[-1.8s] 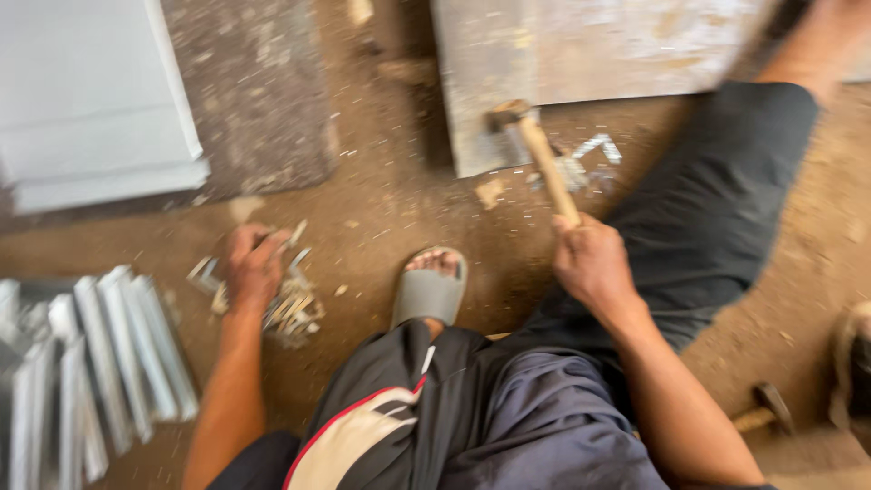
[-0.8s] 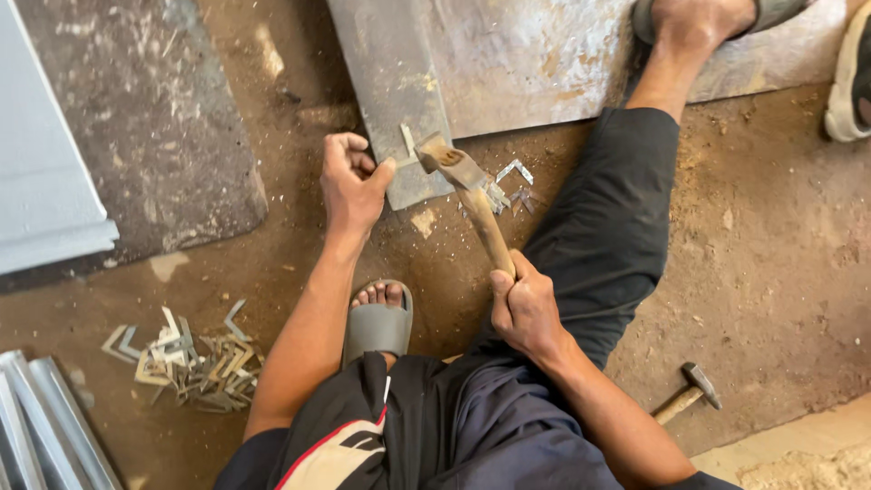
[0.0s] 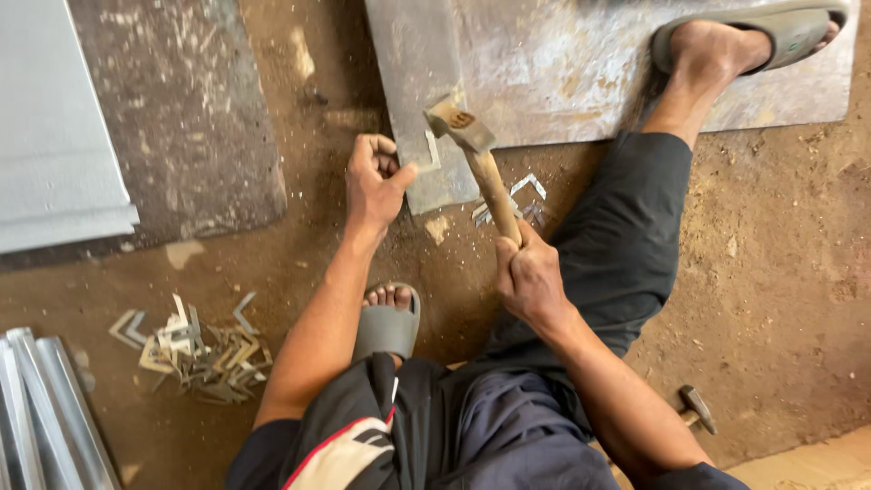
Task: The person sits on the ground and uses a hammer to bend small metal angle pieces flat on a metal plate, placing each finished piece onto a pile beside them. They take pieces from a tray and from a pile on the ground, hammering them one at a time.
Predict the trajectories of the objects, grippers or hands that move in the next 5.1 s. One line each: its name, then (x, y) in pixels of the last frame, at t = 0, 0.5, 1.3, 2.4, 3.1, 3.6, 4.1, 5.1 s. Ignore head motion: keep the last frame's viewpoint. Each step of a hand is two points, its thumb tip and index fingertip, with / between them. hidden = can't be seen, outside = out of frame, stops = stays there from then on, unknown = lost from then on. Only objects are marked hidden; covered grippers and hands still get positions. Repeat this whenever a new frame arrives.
wooden-handled hammer: (485, 170) (492, 207) (481, 182) (479, 188) (477, 189) (498, 211) (471, 186) (481, 181)
small L-shaped metal piece: hidden hidden hidden hidden (246, 297) (442, 159) (424, 146) (437, 150)
left hand: (413, 167)/(392, 150) (421, 155)/(421, 149) (413, 147)/(402, 147) (448, 237)/(444, 226) (259, 290)/(252, 281) (434, 151)/(444, 138) (422, 158)/(419, 157) (419, 157)/(413, 153)
right hand: (495, 226)/(500, 233) (507, 261)/(521, 286) (509, 246)/(518, 264) (503, 246)/(518, 267) (496, 244)/(512, 271) (508, 262)/(517, 288) (502, 244)/(513, 262) (509, 240)/(519, 255)

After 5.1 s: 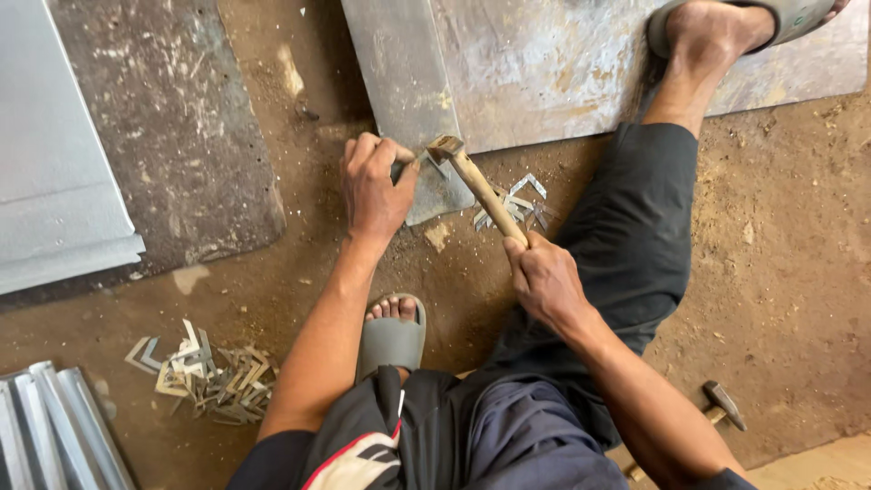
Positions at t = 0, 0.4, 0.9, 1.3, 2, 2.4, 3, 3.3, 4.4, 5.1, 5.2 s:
wooden-handled hammer: (478, 185) (473, 185) (517, 201) (514, 211) (483, 200) (469, 178) (493, 201) (486, 195) (489, 197) (474, 199) (470, 194)
small L-shaped metal piece: (430, 158) (433, 163) (423, 160) (402, 175) (425, 163) (429, 164) (425, 162) (423, 157) (383, 204) hidden hidden
left hand: (412, 166)/(406, 162) (412, 164)/(400, 161) (439, 180)/(414, 158) (424, 166)/(413, 169) (408, 171)/(393, 171) (407, 170)/(395, 170) (415, 156)/(422, 148) (406, 154)/(392, 156) (373, 211)/(367, 203) (237, 294)/(233, 284) (186, 332)/(176, 319)
right hand: (510, 244)/(522, 258) (506, 236)/(517, 251) (529, 257)/(529, 286) (525, 266)/(524, 296) (505, 255)/(519, 272) (500, 237)/(510, 243) (511, 260)/(526, 285) (505, 256)/(515, 277) (516, 251)/(529, 269) (490, 252)/(512, 281) (487, 249)/(509, 277)

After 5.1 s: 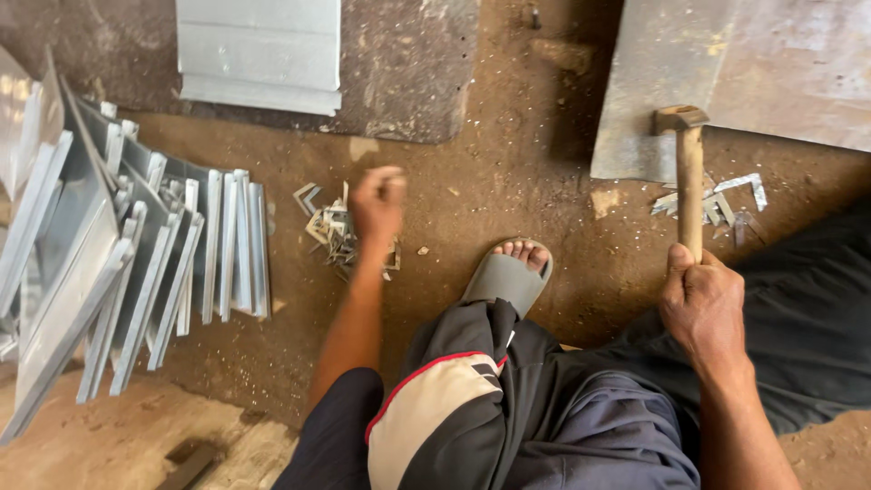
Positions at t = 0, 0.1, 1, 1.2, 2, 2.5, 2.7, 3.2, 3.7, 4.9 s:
wooden-handled hammer: (689, 177) (687, 170) (682, 174) (689, 180) (702, 170) (690, 205) (695, 212) (692, 196) (730, 152) (691, 174)
small L-shaped metal piece: hidden (344, 196) (455, 144) (642, 125) (662, 117) (657, 113) (648, 139) (645, 141) (657, 133) hidden
left hand: (400, 180)/(400, 170) (349, 195)/(345, 181) (432, 155)/(434, 149) (605, 116)/(607, 112) (632, 111)/(627, 106) (629, 109)/(639, 109) (646, 94)/(659, 116) (619, 129)/(609, 77) (623, 127)/(621, 85) (353, 220)/(347, 202)
right hand: (677, 244)/(682, 285) (674, 240)/(681, 280) (669, 247)/(669, 270) (680, 252)/(682, 281) (693, 259)/(693, 278) (684, 280)/(687, 307) (693, 277)/(694, 302) (693, 262)/(692, 286) (709, 232)/(705, 254) (679, 239)/(684, 281)

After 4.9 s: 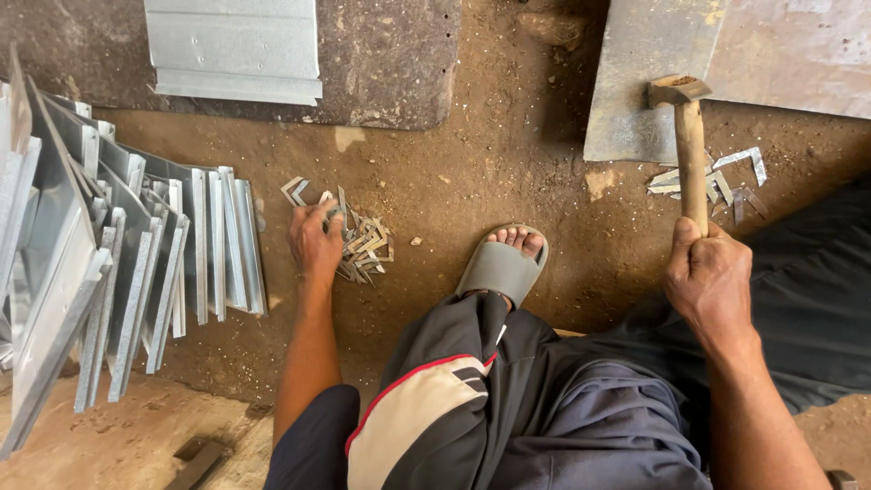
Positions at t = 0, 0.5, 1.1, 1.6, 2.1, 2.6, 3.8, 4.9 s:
wooden-handled hammer: (690, 150) (687, 146) (712, 202) (767, 144) (735, 118) (709, 175) (703, 165) (693, 145)
small L-shaped metal piece: (338, 207) (458, 128) (658, 100) (662, 99) (663, 95) (650, 80) (615, 93) hidden
left hand: (343, 213)/(335, 194) (463, 140)/(466, 137) (619, 95)/(598, 84) (621, 89)/(607, 87) (626, 87)/(623, 70) (626, 79)/(609, 79) (588, 105)/(589, 90) (340, 225)/(338, 201)
right hand: (678, 218)/(684, 261) (677, 213)/(680, 252) (690, 259)/(688, 278) (722, 223)/(712, 244) (728, 213)/(728, 232) (698, 250)/(696, 283) (694, 246)/(705, 273) (683, 216)/(688, 258)

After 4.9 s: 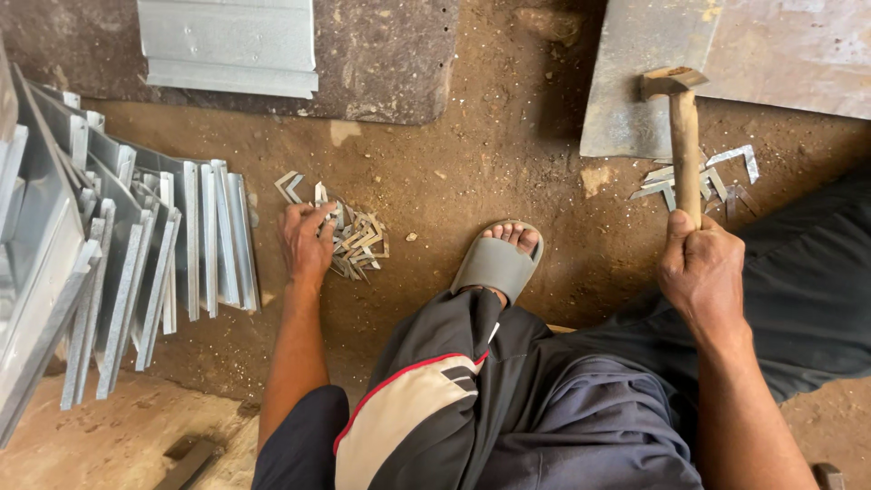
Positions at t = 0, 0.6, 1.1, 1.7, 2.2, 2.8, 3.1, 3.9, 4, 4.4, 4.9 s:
wooden-handled hammer: (685, 142) (682, 158) (684, 172) (689, 138) (720, 107) (710, 155) (720, 140) (688, 170) (686, 170) (685, 157) (675, 140)
small L-shaped metal piece: (321, 196) (377, 143) (643, 98) (641, 104) (645, 99) (652, 70) (653, 68) (581, 126) (560, 171) hidden hidden
left hand: (335, 220)/(333, 197) (361, 143)/(348, 122) (614, 99)/(602, 89) (616, 102)/(591, 70) (615, 101)/(595, 61) (627, 72)/(611, 67) (627, 69)/(611, 63) (560, 131)/(559, 122) (552, 174)/(551, 163) (552, 196)/(551, 183) (319, 203)/(303, 182)
right hand: (675, 212)/(679, 253) (669, 228)/(669, 258) (677, 253)/(676, 276) (688, 223)/(690, 245) (704, 202)/(702, 225) (699, 243)/(691, 268) (700, 218)/(696, 243) (691, 240)/(697, 270) (687, 241)/(692, 270) (684, 226)/(690, 267) (672, 208)/(681, 250)

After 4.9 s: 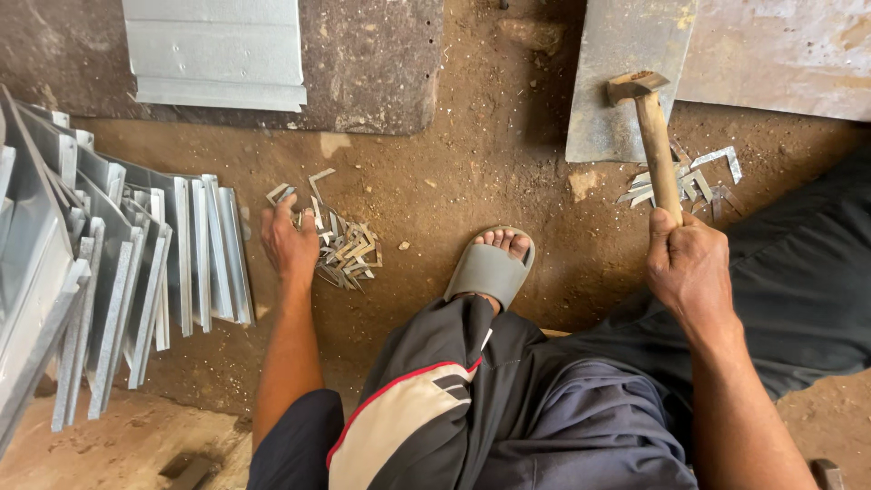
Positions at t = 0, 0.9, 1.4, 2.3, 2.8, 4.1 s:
wooden-handled hammer: (656, 144) (657, 167) (677, 188) (664, 175) (674, 180) (676, 138)
small L-shaped metal piece: (313, 180) (356, 151) (627, 97) (625, 93) (627, 114) (607, 128)
left hand: (312, 215)/(295, 195) (364, 153)/(355, 147) (614, 85)/(619, 63) (599, 96)/(596, 94) (620, 80)/(633, 91) (574, 141)/(565, 133)
right hand: (656, 210)/(666, 251) (656, 230)/(658, 261) (668, 251)/(668, 286) (671, 244)/(677, 269) (675, 248)/(679, 279) (679, 211)/(690, 238)

